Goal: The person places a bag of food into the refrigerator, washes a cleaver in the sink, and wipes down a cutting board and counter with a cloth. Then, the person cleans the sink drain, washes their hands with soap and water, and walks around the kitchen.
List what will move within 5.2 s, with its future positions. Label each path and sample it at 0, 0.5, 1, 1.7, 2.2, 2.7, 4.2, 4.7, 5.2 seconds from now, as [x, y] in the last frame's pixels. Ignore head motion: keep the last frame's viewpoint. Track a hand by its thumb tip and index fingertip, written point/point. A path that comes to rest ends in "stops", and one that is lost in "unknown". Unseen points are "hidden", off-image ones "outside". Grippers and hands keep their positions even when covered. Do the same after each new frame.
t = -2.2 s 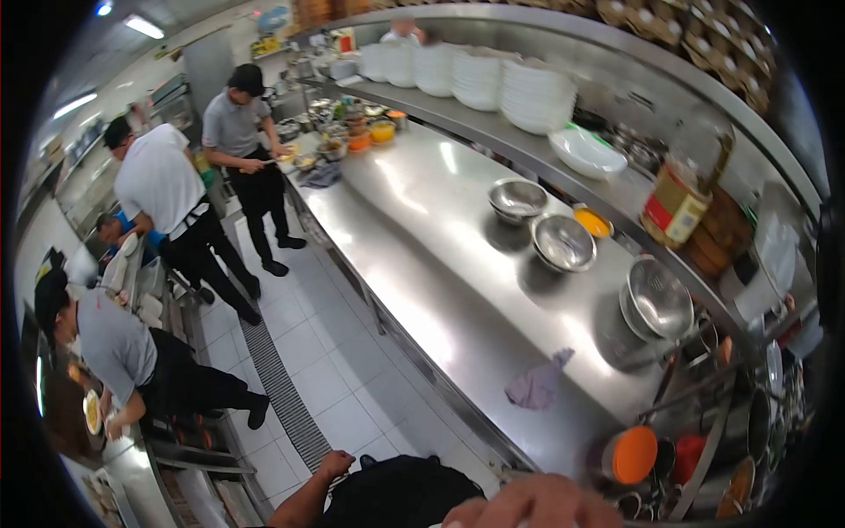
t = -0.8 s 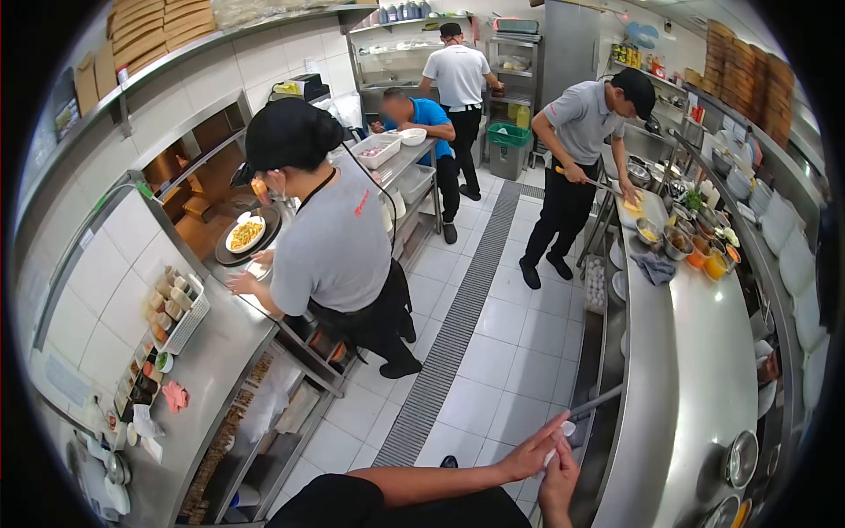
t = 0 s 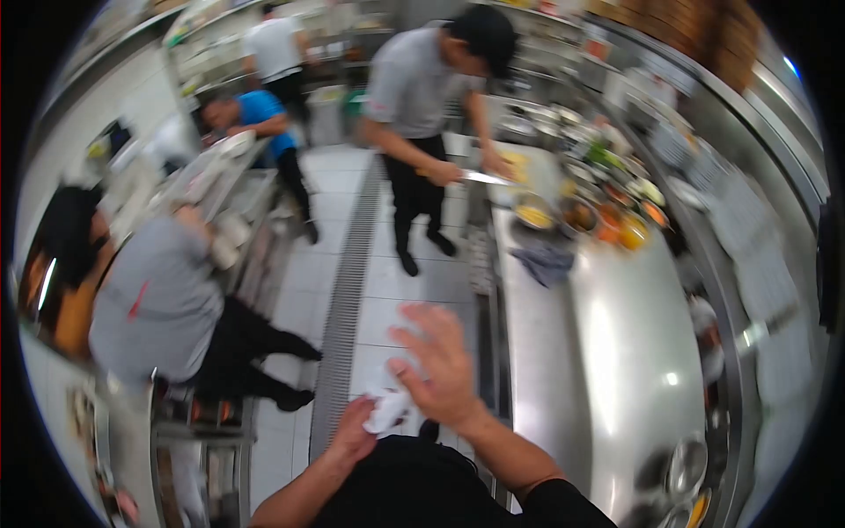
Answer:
crumpled white paper towel: [387, 409] [373, 307] [248, 437] hidden hidden hidden hidden hidden hidden
left hand: [377, 396]/[390, 391] [334, 313]/[337, 302] [227, 438]/[229, 424] [287, 369]/[290, 369] [289, 324]/[291, 329] [282, 339]/[286, 346] [175, 295]/[166, 292] [206, 312]/[201, 323] [232, 224]/[231, 232]
right hand: [397, 359]/[399, 329] [159, 313]/[151, 286] [215, 403]/[209, 401] [283, 301]/[282, 306] [380, 278]/[385, 295] [325, 234]/[331, 236] [327, 199]/[331, 203] [348, 208]/[351, 212] [307, 184]/[313, 188]

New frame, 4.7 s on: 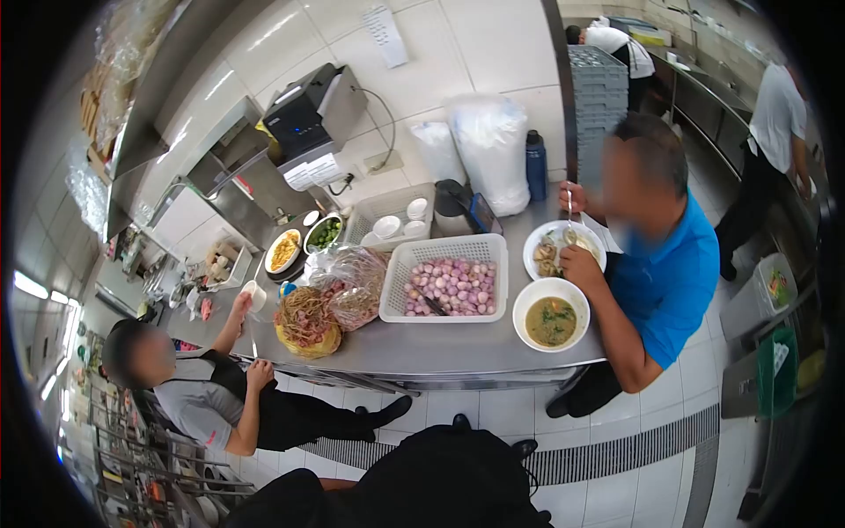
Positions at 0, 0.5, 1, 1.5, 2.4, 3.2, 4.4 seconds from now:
left hand: [291, 410]/[284, 405] [400, 401]/[399, 395] [369, 376]/[364, 354] [363, 372]/[360, 352] [350, 229]/[346, 213] [381, 344]/[372, 311] [378, 366]/[370, 337]
right hand: [512, 516]/[519, 512] [542, 461]/[544, 465] [426, 370]/[430, 359] [426, 368]/[428, 356] [438, 357]/[441, 353] [422, 352]/[429, 354] [412, 351]/[418, 353]

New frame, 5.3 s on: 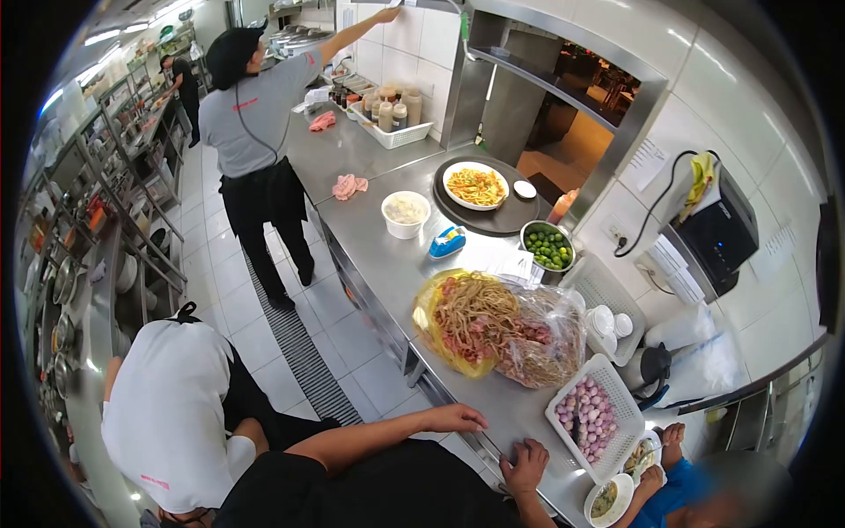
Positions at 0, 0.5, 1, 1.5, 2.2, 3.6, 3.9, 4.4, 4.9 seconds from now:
left hand: [473, 431]/[484, 423] [356, 296]/[360, 289] [365, 358]/[366, 357] [329, 340]/[326, 340] [323, 304]/[323, 306] [209, 246]/[210, 252] [219, 243]/[221, 251] [199, 186]/[200, 191] [194, 183]/[195, 189]
right hand: [506, 456]/[519, 443] [497, 441]/[506, 433] [441, 396]/[441, 392] [381, 312]/[383, 310] [355, 287]/[359, 287] [231, 161]/[234, 163] [218, 144]/[221, 146] [251, 151]/[253, 154] [259, 155]/[260, 158]

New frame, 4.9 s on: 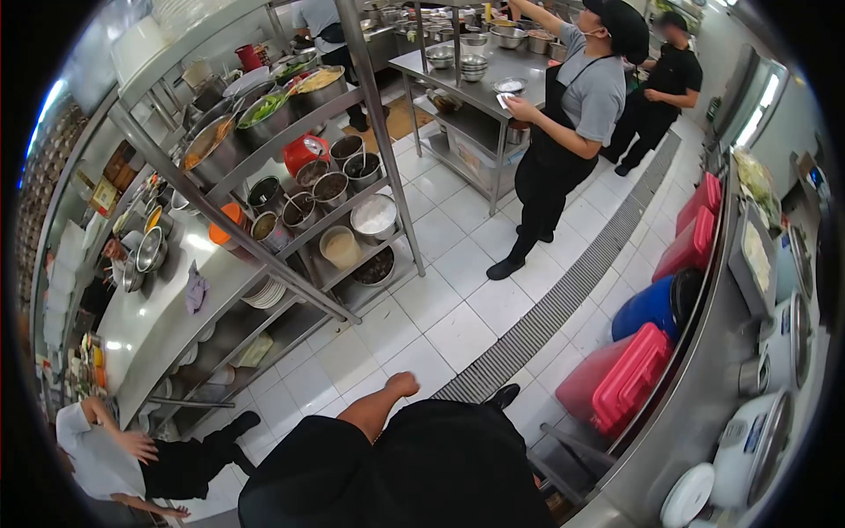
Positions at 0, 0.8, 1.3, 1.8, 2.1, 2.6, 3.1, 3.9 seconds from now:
left hand: [415, 383]/[410, 384] [463, 323]/[462, 329] [474, 304]/[475, 310] [534, 280]/[531, 286] [550, 241]/[545, 249] [536, 200]/[533, 208] [535, 192]/[533, 200] [494, 140]/[497, 149]
right hand: [521, 467]/[517, 469] [607, 274]/[604, 280] [632, 164]/[624, 174] [640, 278]/[639, 283] [641, 252]/[639, 256] [626, 223]/[624, 227] [607, 202]/[607, 207] [614, 185]/[612, 189]

